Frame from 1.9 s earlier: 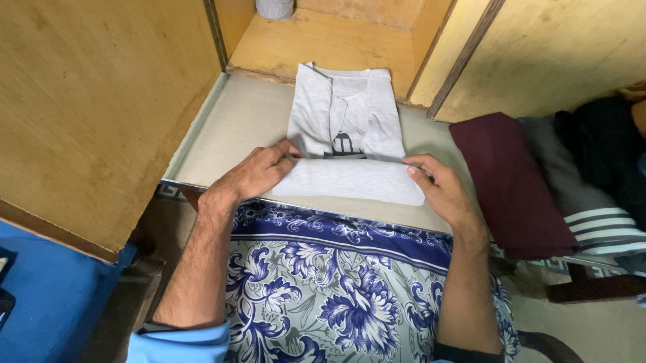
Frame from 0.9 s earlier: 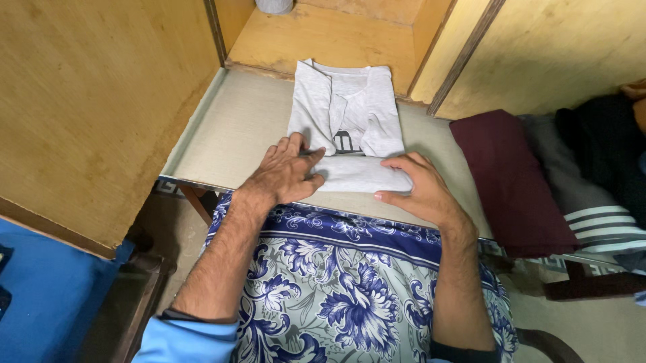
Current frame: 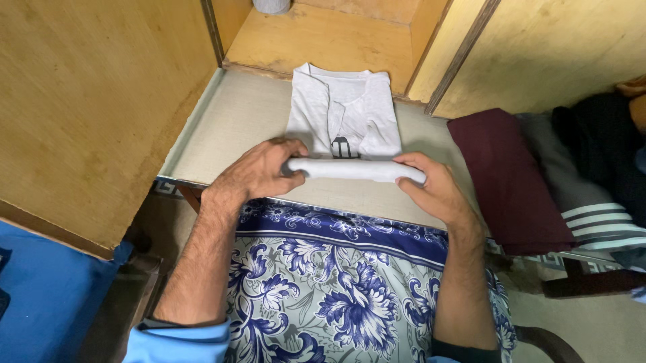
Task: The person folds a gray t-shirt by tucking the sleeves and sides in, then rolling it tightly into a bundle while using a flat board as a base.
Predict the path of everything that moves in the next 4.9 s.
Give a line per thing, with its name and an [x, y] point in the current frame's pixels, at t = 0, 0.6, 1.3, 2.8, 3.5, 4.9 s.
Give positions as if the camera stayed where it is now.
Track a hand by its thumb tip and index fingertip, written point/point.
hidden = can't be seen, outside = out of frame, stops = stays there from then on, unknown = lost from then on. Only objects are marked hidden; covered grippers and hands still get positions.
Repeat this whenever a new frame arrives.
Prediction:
light gray t-shirt: [345, 129] [342, 152] [341, 146] [342, 143] [345, 155] [348, 163]
left hand: [298, 180]/[303, 161] [304, 150]/[286, 147] [283, 165]/[273, 154] [282, 172]/[290, 144] [287, 162]/[288, 147] [303, 164]/[298, 152]
right hand: [399, 181]/[396, 161] [399, 165]/[410, 156] [407, 174]/[420, 151] [404, 180]/[400, 158] [409, 165]/[407, 156] [393, 167]/[402, 149]

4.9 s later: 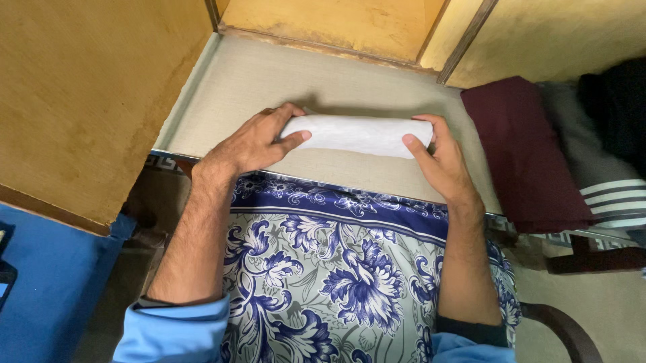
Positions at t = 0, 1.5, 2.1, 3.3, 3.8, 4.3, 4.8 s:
light gray t-shirt: [355, 135] [354, 131] [357, 140] [350, 138] [334, 132] [309, 118] [293, 134]
left hand: [306, 137]/[300, 123] [310, 149]/[313, 116] [315, 119]/[292, 107] [325, 156]/[345, 146] [315, 120]/[315, 102] [306, 144]/[308, 123] [291, 102]/[302, 101]
right hand: [404, 140]/[414, 120] [380, 149]/[401, 113] [403, 125]/[417, 123] [366, 118]/[366, 96] [343, 125]/[367, 106] [317, 132]/[308, 73] [280, 157]/[308, 92]

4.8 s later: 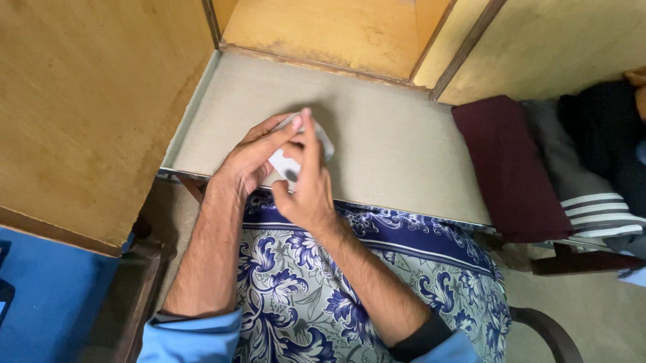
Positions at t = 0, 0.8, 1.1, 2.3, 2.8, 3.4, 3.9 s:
light gray t-shirt: [295, 151] [314, 118] [315, 114] [331, 109] [330, 113] [331, 115] [339, 131]
left hand: [293, 121]/[302, 118] [313, 108]/[307, 100] [311, 109]/[309, 101] [320, 123]/[311, 91] [312, 131]/[307, 97] [300, 129]/[293, 96] [292, 130]/[284, 101]
right hand: [282, 173]/[311, 112] [313, 126]/[323, 106] [313, 122]/[325, 101] [331, 128]/[353, 98] [344, 142]/[347, 99] [362, 149]/[363, 110] [389, 145]/[397, 119]

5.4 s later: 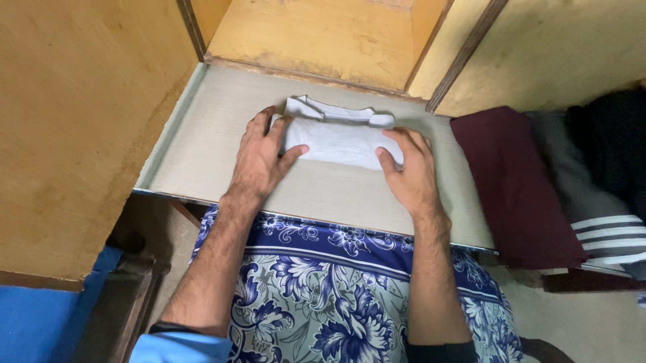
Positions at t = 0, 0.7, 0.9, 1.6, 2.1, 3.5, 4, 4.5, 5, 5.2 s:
light gray t-shirt: [339, 136] [334, 139] [334, 147] [336, 158] [333, 152] [323, 85] [328, 79] [330, 75] [332, 84] [331, 92]
left hand: [307, 152]/[288, 118] [267, 153]/[271, 116] [269, 180]/[275, 153] [283, 147]/[290, 135] [290, 91]/[277, 106] [262, 128]/[270, 101] [293, 139]/[289, 104] [307, 121]/[298, 97] [281, 139]/[295, 109] [276, 168]/[289, 147]
right hand: [379, 151]/[385, 130] [391, 163]/[397, 136] [400, 175]/[399, 150] [376, 159]/[381, 142] [378, 116]/[379, 96] [380, 128]/[374, 110] [365, 143]/[374, 114] [356, 120]/[367, 98] [373, 143]/[368, 112] [367, 181]/[357, 152]

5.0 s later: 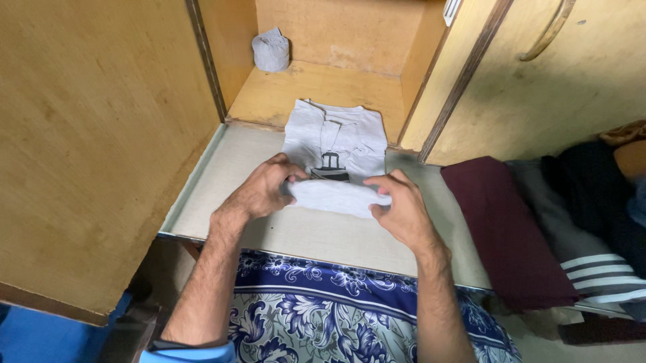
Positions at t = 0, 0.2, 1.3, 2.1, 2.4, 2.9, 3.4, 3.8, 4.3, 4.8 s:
light gray t-shirt: [335, 161] [334, 169] [329, 170] [332, 188] [331, 173] [328, 172] [329, 193] [332, 183] [333, 176] [333, 188]
left hand: [292, 206]/[305, 181] [287, 232]/[299, 213] [297, 200]/[292, 189] [294, 203]/[291, 200] [296, 197]/[293, 184] [289, 205]/[288, 198] [290, 223]/[290, 214] [294, 207]/[295, 200] [293, 211]/[291, 200] [276, 256]/[286, 244]
right hand: [372, 210]/[366, 183] [368, 243]/[358, 218] [364, 208]/[370, 196] [367, 213]/[371, 211] [366, 204]/[372, 191] [374, 212]/[375, 204] [377, 230]/[372, 220] [372, 213]/[374, 207] [372, 214]/[375, 208] [386, 266]/[380, 250]

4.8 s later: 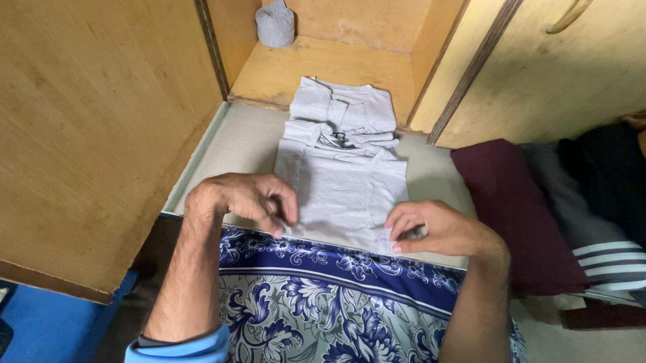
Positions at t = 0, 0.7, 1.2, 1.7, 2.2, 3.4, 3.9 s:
light gray t-shirt: [341, 164] [338, 170] [335, 175] [341, 180] [337, 177] stops
left hand: [282, 234]/[292, 222] [254, 203]/[259, 193] [276, 197]/[281, 172] [277, 207]/[277, 169] [257, 161]/[255, 152] [284, 195]/[282, 168] [284, 213]/[279, 187]
right hand: [394, 245]/[388, 229] [380, 219]/[377, 207] [396, 214]/[381, 204] [440, 219]/[448, 220] [391, 183]/[389, 176] [383, 193]/[385, 176] [374, 199]/[375, 185]

